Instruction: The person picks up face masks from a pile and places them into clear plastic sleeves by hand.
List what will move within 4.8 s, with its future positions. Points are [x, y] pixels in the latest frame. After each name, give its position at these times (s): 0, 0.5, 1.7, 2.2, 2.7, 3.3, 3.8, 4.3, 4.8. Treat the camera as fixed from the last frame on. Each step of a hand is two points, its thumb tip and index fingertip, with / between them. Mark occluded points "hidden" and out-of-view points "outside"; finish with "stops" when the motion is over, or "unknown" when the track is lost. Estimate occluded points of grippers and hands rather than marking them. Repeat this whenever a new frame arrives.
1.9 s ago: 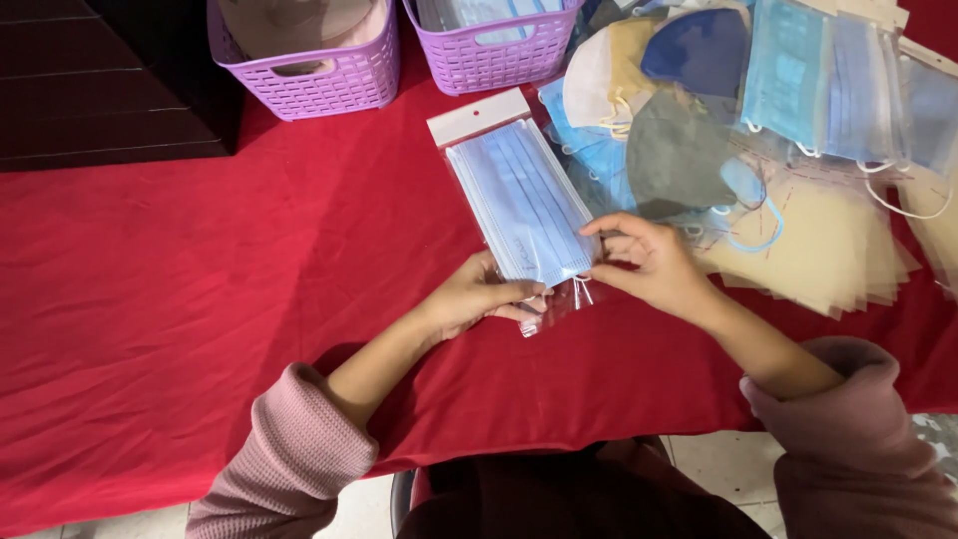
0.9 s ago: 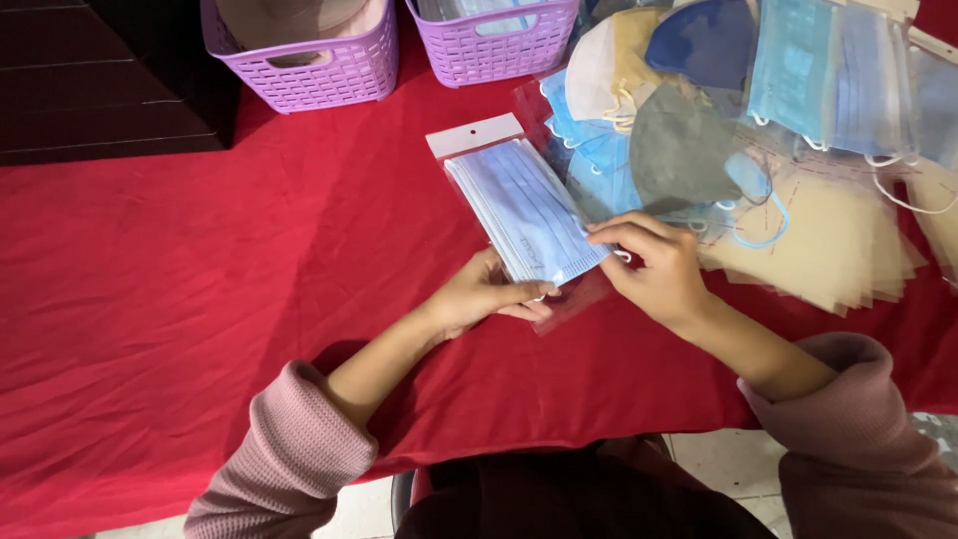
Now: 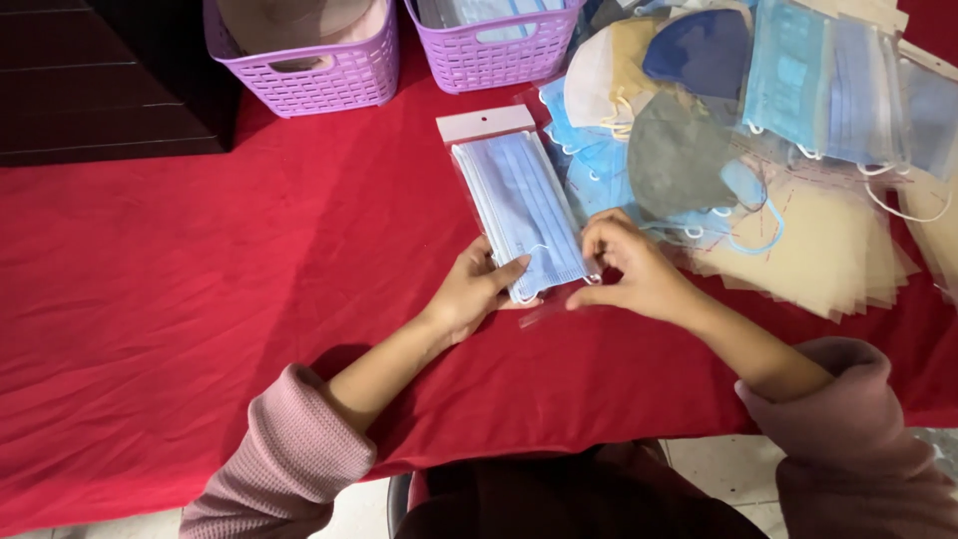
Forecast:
pale blue mask in clear sleeve: [519, 213] [582, 147] [629, 73] stops
clear plastic sleeve with white header: hidden hidden hidden hidden hidden [497, 220] [518, 217] [502, 219] [506, 210]
left hand: [533, 253]/[525, 239] [524, 252]/[518, 228] [525, 252]/[535, 232] [527, 249]/[535, 232] [527, 250]/[535, 234] [545, 274]/[543, 227] [502, 238]/[510, 205] [526, 262]/[512, 212] [518, 249]/[515, 235]
right hand: [568, 299]/[592, 258] [619, 209]/[646, 167] [917, 194]/[931, 193] unknown

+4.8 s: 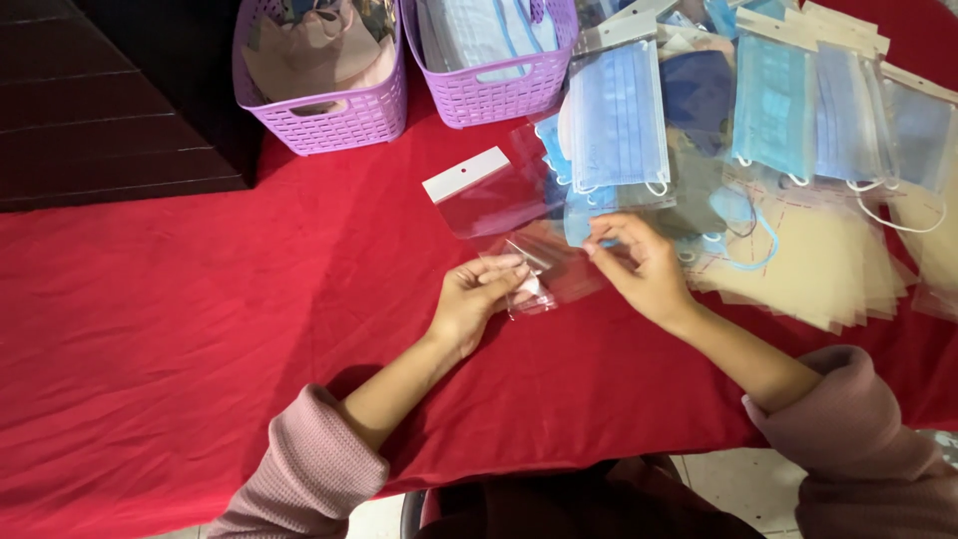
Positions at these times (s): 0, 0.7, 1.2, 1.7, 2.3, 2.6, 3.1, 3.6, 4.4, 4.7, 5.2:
clear plastic sleeve with white header: [512, 235] [497, 217] [497, 215] [495, 218] [493, 218] [502, 228] [504, 240] [495, 222] [493, 220] [492, 215] [486, 235]
turquoise surgical mask: hidden hidden hidden hidden [497, 81] [506, 260] [527, 280] [559, 288] [596, 294] [585, 286] [584, 312]
left hand: [524, 271]/[521, 258] [489, 248]/[484, 249] [488, 250]/[483, 244] [491, 251]/[484, 248] [488, 247]/[485, 242] [495, 247]/[491, 241] [508, 254]/[503, 244] [502, 251]/[496, 248] [483, 237]/[483, 235] [492, 244]/[493, 242] [512, 258]/[505, 242]
right hand: [592, 246]/[595, 221] [519, 43]/[520, 35] [505, 78]/[505, 77] [503, 76]/[514, 80] [568, 134]/[576, 159] [535, 356]/[548, 329] [502, 238]/[473, 192] [559, 247]/[538, 197] [593, 245]/[590, 230] [593, 243]/[597, 232] [562, 278]/[555, 269]

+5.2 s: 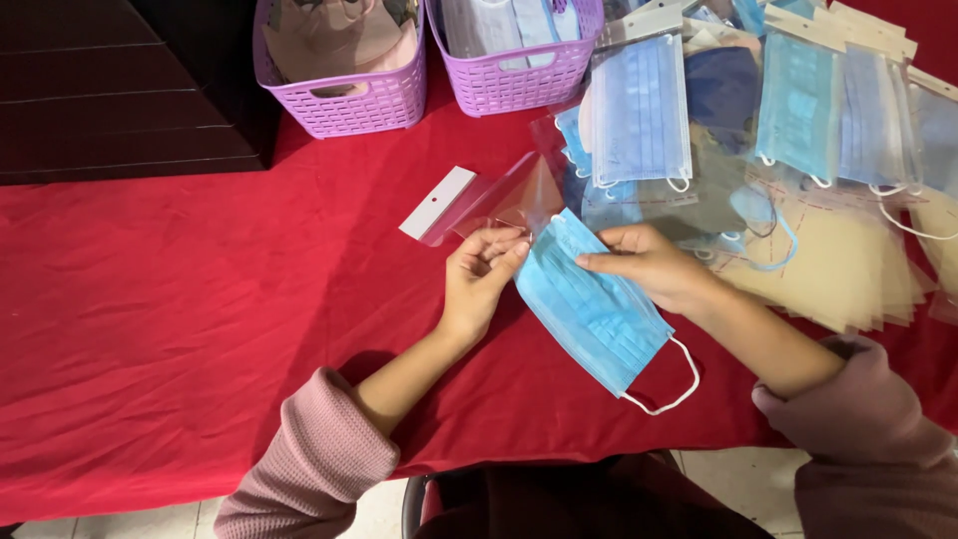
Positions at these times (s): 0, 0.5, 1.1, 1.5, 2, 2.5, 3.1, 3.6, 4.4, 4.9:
turquoise surgical mask: [593, 301] [622, 326] [610, 294] [620, 294] [626, 293] [614, 297] [627, 298] [609, 294] [593, 281] [548, 261]
left hand: [522, 245]/[516, 229] [515, 241]/[517, 238] [522, 246]/[519, 243] [521, 242]/[527, 246] [513, 234]/[532, 247] [518, 236]/[536, 245] [522, 241]/[534, 256] [545, 264]/[545, 252] [549, 267]/[546, 265] [522, 250]/[524, 251]
right hand: [572, 266]/[565, 257] [590, 299]/[576, 288] [590, 249]/[593, 233] [599, 245]/[601, 230] [611, 244]/[614, 230] [601, 238]/[603, 226] [607, 248]/[609, 233] [592, 243]/[596, 225] [619, 260]/[632, 211] [625, 328]/[587, 273]

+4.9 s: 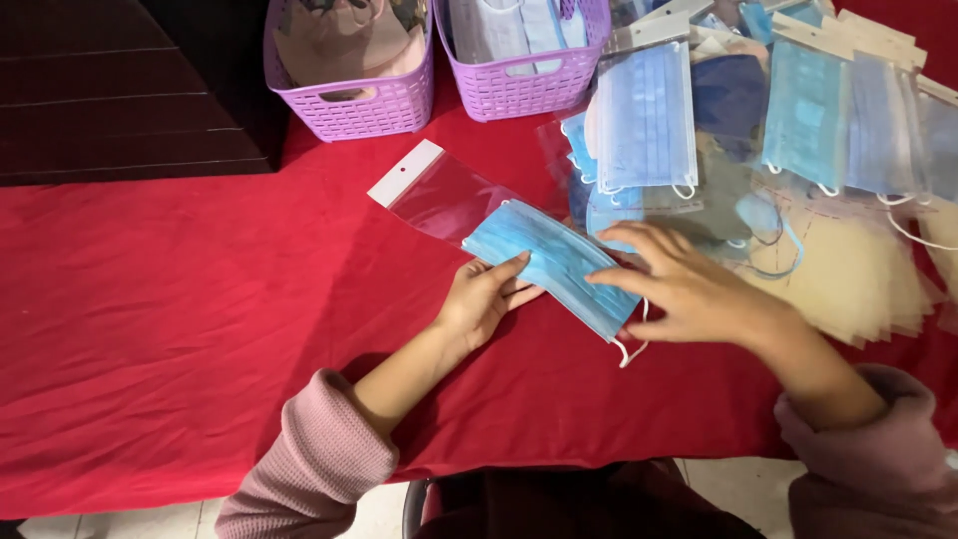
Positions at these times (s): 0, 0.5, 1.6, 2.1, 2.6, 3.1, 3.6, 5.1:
clear plastic sleeve with white header: [491, 231] [514, 231] [545, 246] [556, 238] [548, 235] [547, 231] [550, 223] [546, 221]
turquoise surgical mask: [554, 266] [548, 253] [559, 256] [563, 242] [553, 237] [549, 231] [550, 223] [546, 221]
left hand: [528, 255]/[529, 256] [553, 273]/[555, 278] [572, 294]/[575, 315] [560, 285]/[566, 295] [563, 289]/[566, 299] [567, 290]/[557, 304] [569, 307]/[554, 270] [566, 310]/[555, 264]
right hand: [630, 335]/[593, 279] [607, 282]/[584, 272] [596, 284]/[585, 283] [606, 285]/[607, 281] [600, 283]/[602, 285] [604, 273]/[603, 277] [584, 282]/[580, 281] [586, 274]/[598, 282]

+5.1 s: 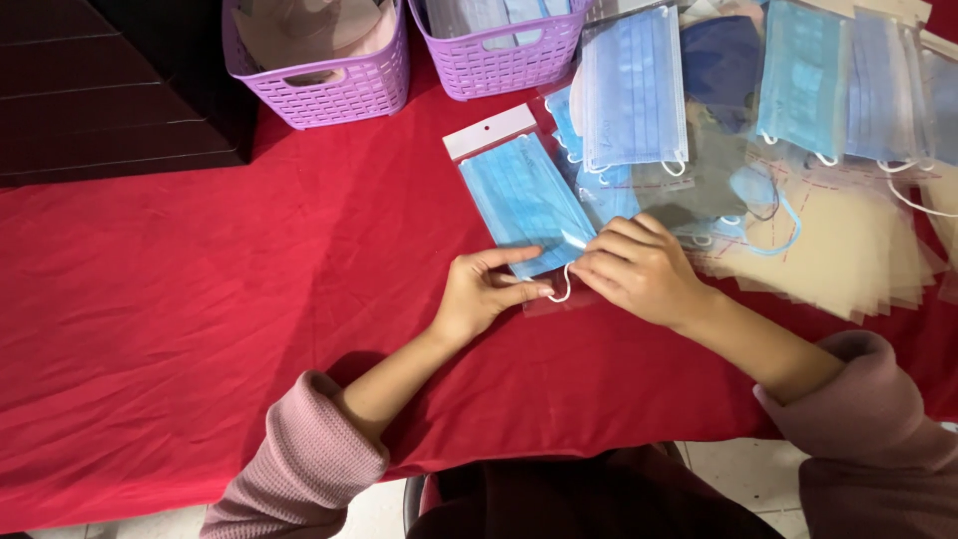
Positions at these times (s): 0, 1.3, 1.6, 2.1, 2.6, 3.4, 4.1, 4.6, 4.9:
clear plastic sleeve with white header: [527, 207] [530, 211] [518, 205] [530, 220] [536, 217] [720, 54] stops
turquoise surgical mask: [527, 207] [530, 211] [518, 205] [530, 220] [536, 217] [720, 54] stops
clear plastic sleeve with white header: hidden hidden hidden hidden hidden hidden hidden [538, 213] [555, 245]
left hand: [553, 298]/[540, 250] [535, 287]/[534, 290] [529, 282]/[530, 288] [535, 261]/[496, 227] [532, 272]/[508, 213] [523, 258]/[520, 221] [527, 259]/[528, 224] [560, 285]/[539, 238] [503, 235]/[506, 219]
right hand: [571, 260]/[585, 269] [563, 276]/[563, 279] [573, 258]/[562, 254] [595, 257]/[586, 260] [594, 257]/[593, 219] unknown

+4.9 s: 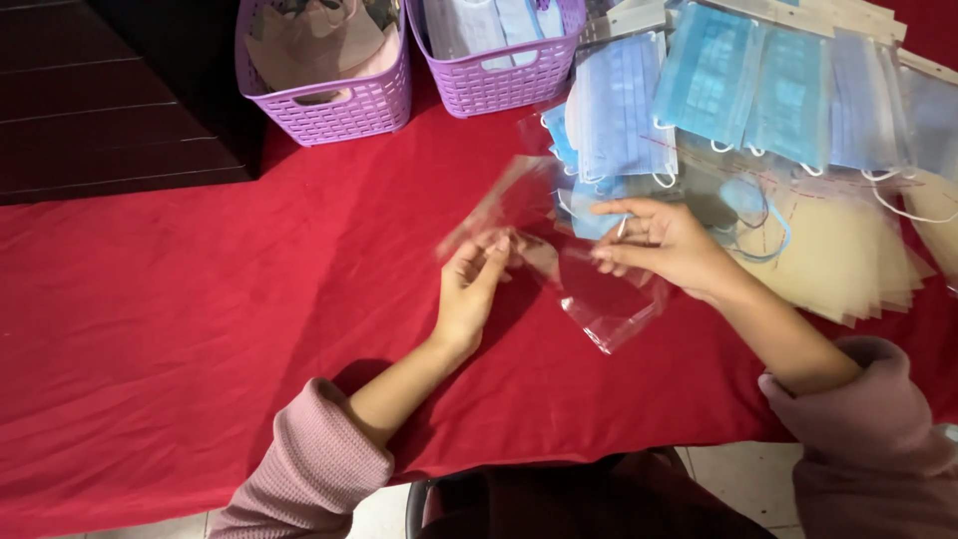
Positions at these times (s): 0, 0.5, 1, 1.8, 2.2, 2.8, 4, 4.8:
clear plastic sleeve with white header: [557, 255] [541, 199] [488, 232] [473, 223] [472, 224] [475, 222] [464, 225] [489, 224]
pale blue surgical mask: hidden hidden [473, 7] [472, 9] outside [645, 48] [656, 286] [619, 315]
left hand: [507, 246]/[509, 230] [551, 285]/[504, 232] [507, 255]/[504, 236] [486, 245]/[491, 232] [484, 244]/[487, 230] [484, 234]/[487, 217] [473, 232]/[471, 210] [502, 251]/[498, 218]
right hand: [602, 258]/[593, 206] [590, 238]/[584, 215] [605, 153]/[605, 128] [496, 60]/[488, 67] outside [690, 6]/outside [698, 217]/[680, 215] [610, 231]/[597, 219]

